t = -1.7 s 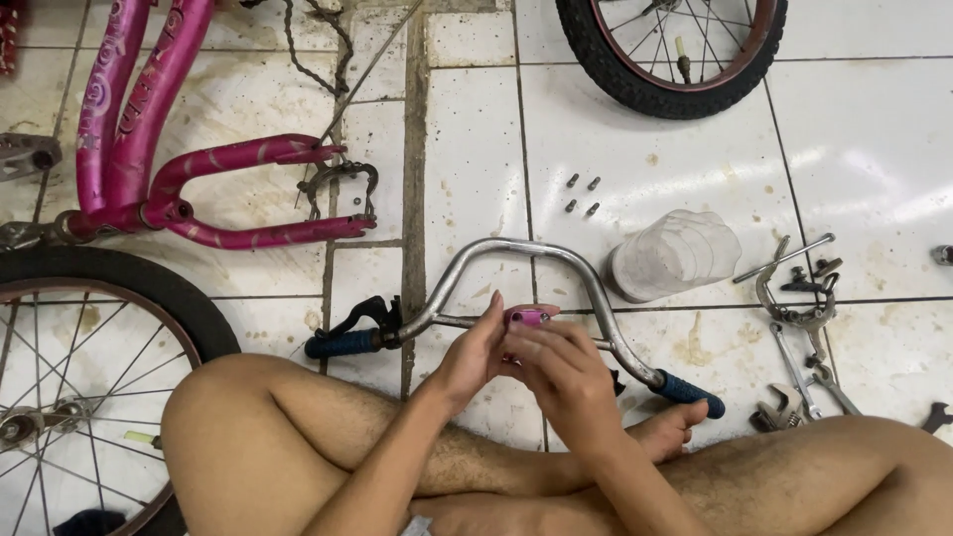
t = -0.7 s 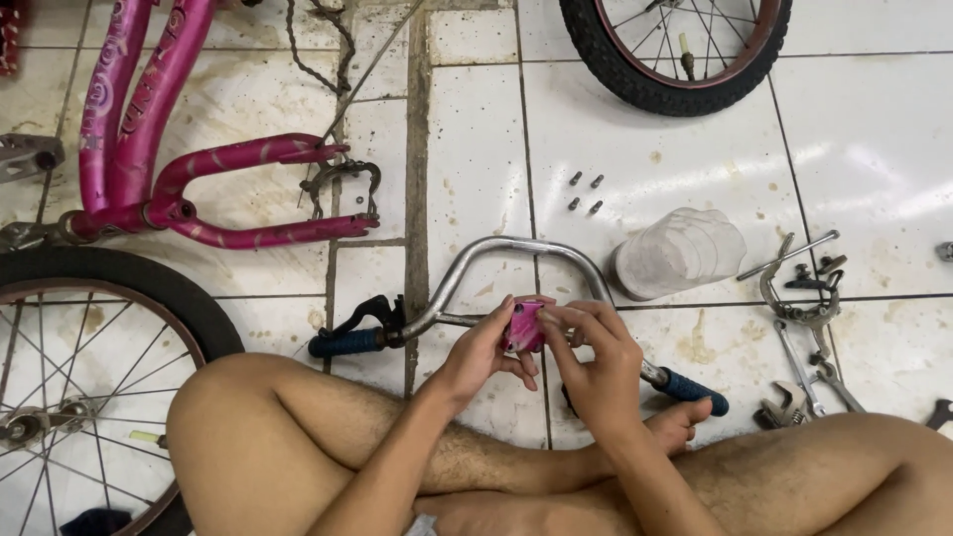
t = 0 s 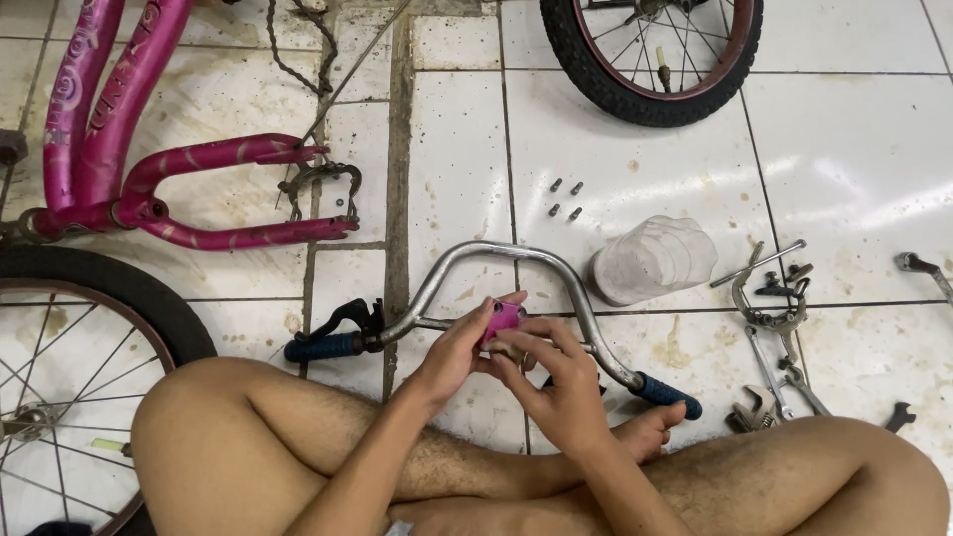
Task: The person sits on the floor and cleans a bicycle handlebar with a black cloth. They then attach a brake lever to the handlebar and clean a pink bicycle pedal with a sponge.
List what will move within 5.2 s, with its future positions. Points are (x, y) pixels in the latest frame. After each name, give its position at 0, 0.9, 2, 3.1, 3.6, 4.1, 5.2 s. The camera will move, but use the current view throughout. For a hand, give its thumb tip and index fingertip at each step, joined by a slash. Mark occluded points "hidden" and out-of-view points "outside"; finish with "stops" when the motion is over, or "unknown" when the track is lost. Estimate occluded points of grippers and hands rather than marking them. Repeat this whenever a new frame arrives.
small yellow sponge: (499, 345) (516, 333) (505, 332) (526, 313) (516, 318) (527, 318) (524, 312)
left hand: (487, 300)/(526, 295) (480, 296)/(519, 299) (484, 300)/(523, 300) (493, 315)/(525, 309) (487, 310)/(521, 309) (487, 301)/(509, 315) (518, 329)/(519, 297)
right hand: (499, 365)/(498, 338) (516, 349)/(514, 328) (506, 350)/(501, 328) (529, 330)/(529, 313) (525, 336)/(518, 317) (535, 321)/(533, 315) (524, 334)/(527, 307)

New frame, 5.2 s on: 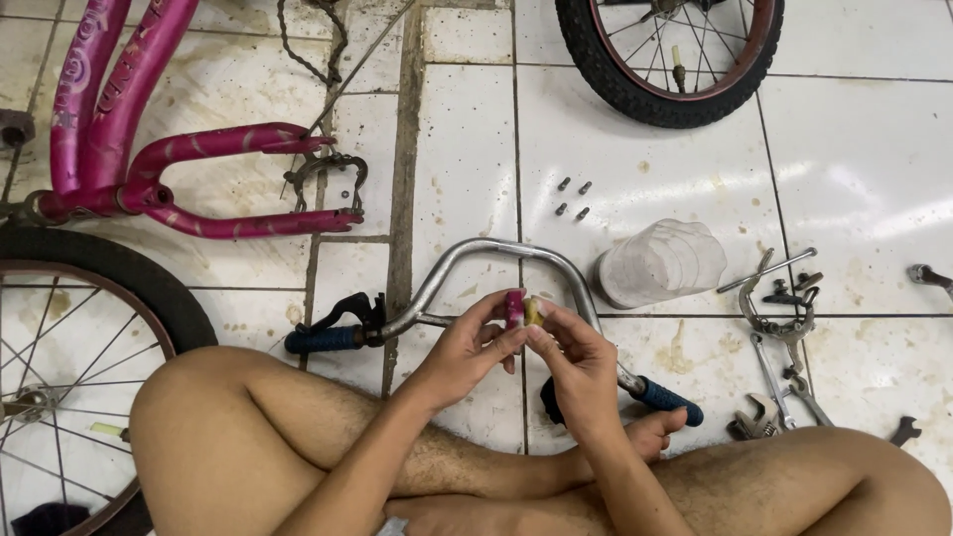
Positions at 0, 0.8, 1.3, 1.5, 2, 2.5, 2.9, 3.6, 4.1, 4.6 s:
small pink metal bicycle clamp plate: (515, 313) (508, 339) (509, 324) (510, 323) (510, 311) (504, 308) (503, 312) (508, 325) (510, 315) (504, 318)
small yellow sponge: (533, 311) (513, 316) (526, 313) (512, 317) (495, 333) (501, 331) (531, 314) (517, 329) (515, 331) (524, 332)
left hand: (527, 329)/(528, 295) (501, 307)/(529, 339) (505, 297)/(526, 333) (501, 299)/(528, 333) (492, 287)/(515, 327) (480, 284)/(519, 321) (480, 282)/(521, 315) (493, 300)/(530, 338) (488, 290)/(529, 330) (485, 286)/(520, 327)
right hand: (533, 333)/(537, 306) (521, 334)/(518, 311) (534, 316)/(529, 307) (520, 322)/(516, 311) (504, 342)/(501, 331) (508, 334)/(502, 318) (536, 319)/(534, 308) (526, 328)/(517, 325) (525, 333)/(517, 327) (531, 335)/(523, 329)

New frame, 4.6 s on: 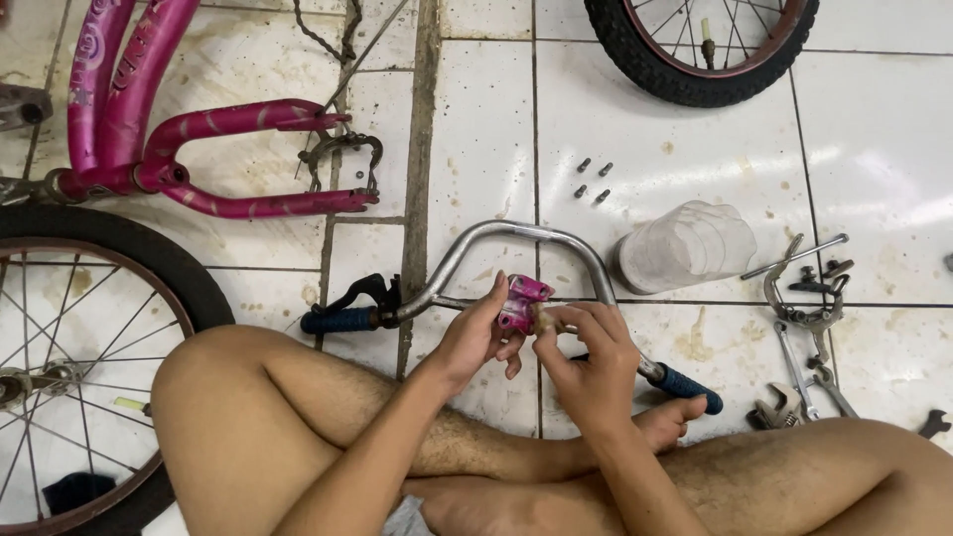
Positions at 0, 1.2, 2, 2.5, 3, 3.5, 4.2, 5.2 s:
small pink metal bicycle clamp plate: (523, 304) (525, 309) (524, 314) (523, 308) (521, 303) (517, 311) (510, 344) (538, 356)
small yellow sponge: (543, 319) (555, 309) (531, 322) (534, 313) (542, 312) (543, 327) (525, 357) (576, 354)
left hand: (503, 270)/(539, 313) (509, 269)/(538, 321) (512, 285)/(542, 325) (502, 279)/(544, 312) (500, 282)/(538, 298) (499, 286)/(530, 283) (487, 314)/(527, 349) (524, 315)/(557, 354)
right hand: (551, 322)/(543, 316) (575, 314)/(563, 299) (537, 327)/(531, 319) (539, 317)/(530, 309) (549, 315)/(545, 296) (540, 341)/(539, 326) (529, 371)/(523, 360) (588, 372)/(569, 355)

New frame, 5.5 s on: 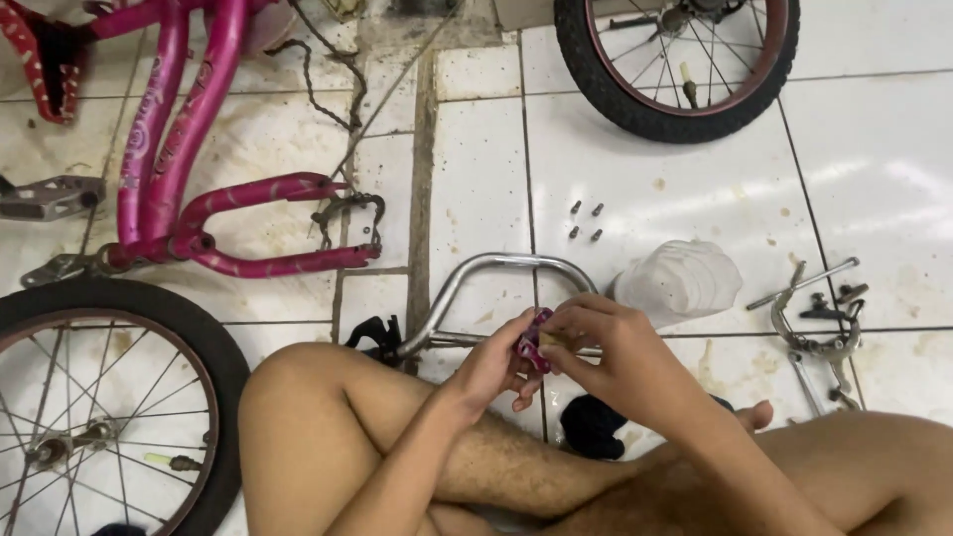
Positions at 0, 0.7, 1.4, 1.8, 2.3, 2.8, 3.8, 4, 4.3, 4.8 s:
small pink metal bicycle clamp plate: (535, 341) (535, 342) (531, 344) (529, 349) (524, 350) (523, 356) (519, 341) (519, 338) stops
small yellow sponge: (548, 339) (560, 328) (550, 315) (543, 323) (542, 328) (550, 335) (551, 343) (557, 333) (559, 321) (557, 328)
left hand: (530, 304)/(558, 344) (530, 307)/(551, 340) (521, 308)/(547, 348) (521, 314)/(546, 349) (522, 319)/(549, 338) (525, 319)/(547, 345) (509, 311)/(544, 350) (508, 308)/(545, 340) (501, 306)/(542, 337) (498, 305)/(547, 319)
right hand: (550, 353)/(550, 338) (563, 329)/(561, 324) (561, 326)/(551, 304) (559, 331)/(546, 321) (558, 335)/(544, 330) (545, 338)/(542, 332) (548, 362)/(532, 320) (553, 355)/(541, 309) (570, 336)/(554, 307) (560, 342)/(548, 324)

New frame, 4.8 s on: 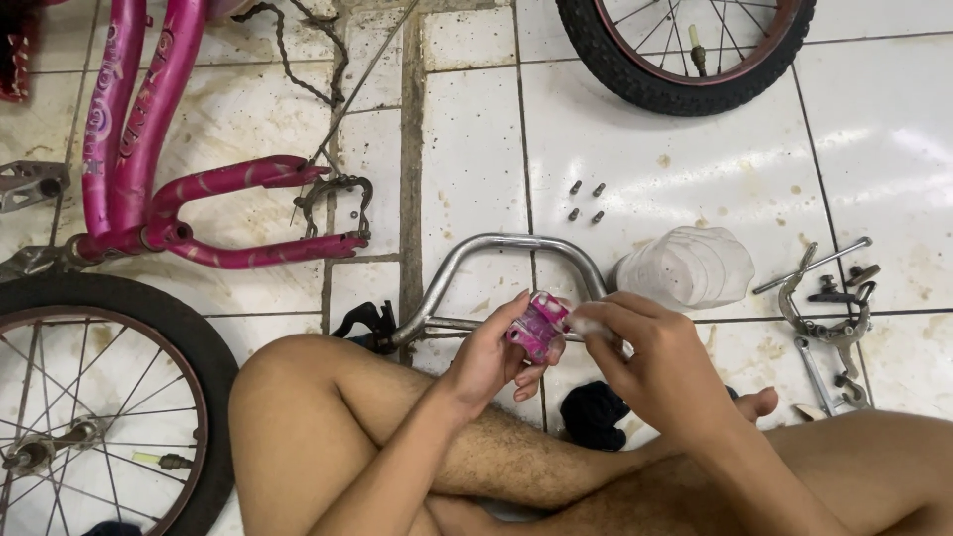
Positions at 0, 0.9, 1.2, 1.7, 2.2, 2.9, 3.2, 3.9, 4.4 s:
small pink metal bicycle clamp plate: (539, 326) (544, 324) (544, 323) (540, 320) (542, 314) (536, 311) stops
small yellow sponge: (587, 323) (577, 318) (582, 310) (588, 305) (588, 301) (570, 330) (596, 324) (567, 329) (556, 341)
left hand: (521, 295)/(573, 312) (520, 289)/(567, 331) (516, 282)/(564, 344) (509, 272)/(566, 346) (511, 282)/(562, 335) (503, 280)/(554, 335) (503, 279)/(550, 323) (505, 286)/(563, 296) (503, 289)/(560, 297)
right hand: (590, 338)/(577, 318) (573, 312)/(575, 320) (584, 301)/(576, 308) (594, 296)/(588, 295) (593, 301)/(572, 285) (571, 349)/(571, 324) (580, 324)/(563, 312) (573, 343)/(570, 310) (575, 361)/(550, 327)

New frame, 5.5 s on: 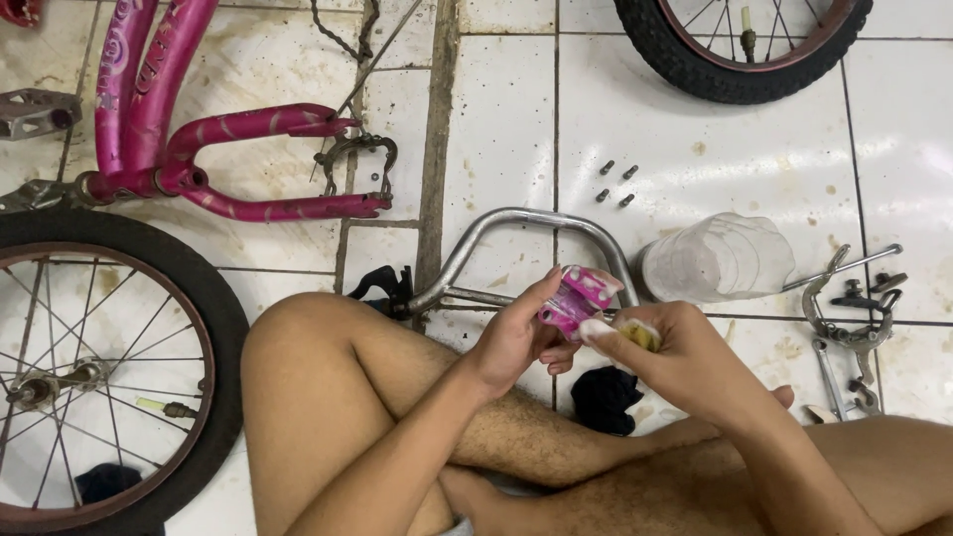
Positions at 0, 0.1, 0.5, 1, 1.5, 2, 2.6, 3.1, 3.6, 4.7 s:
small pink metal bicycle clamp plate: (578, 302) (578, 302) (578, 301) (596, 298) (584, 295) (583, 299) (580, 310) (560, 312) (564, 295) (591, 307)
small yellow sponge: (636, 333) (638, 332) (645, 325) (629, 280) (652, 275) (636, 317) (659, 312) (589, 293) (610, 311) (635, 296)
left hand: (550, 263)/(582, 325) (551, 264)/(584, 322) (550, 260)/(590, 323) (564, 273)/(611, 357) (554, 276)/(609, 306) (558, 288)/(605, 264) (550, 284)/(598, 272) (531, 265)/(591, 282) (533, 254)/(578, 265) (583, 304)/(580, 282)
right hand: (598, 341)/(623, 374) (598, 337)/(622, 370) (604, 320)/(631, 361) (571, 308)/(622, 270) (582, 330)/(647, 253) (587, 344)/(605, 315) (585, 334)/(628, 331) (594, 326)/(614, 252) (619, 340)/(618, 307) (625, 311)/(631, 285)

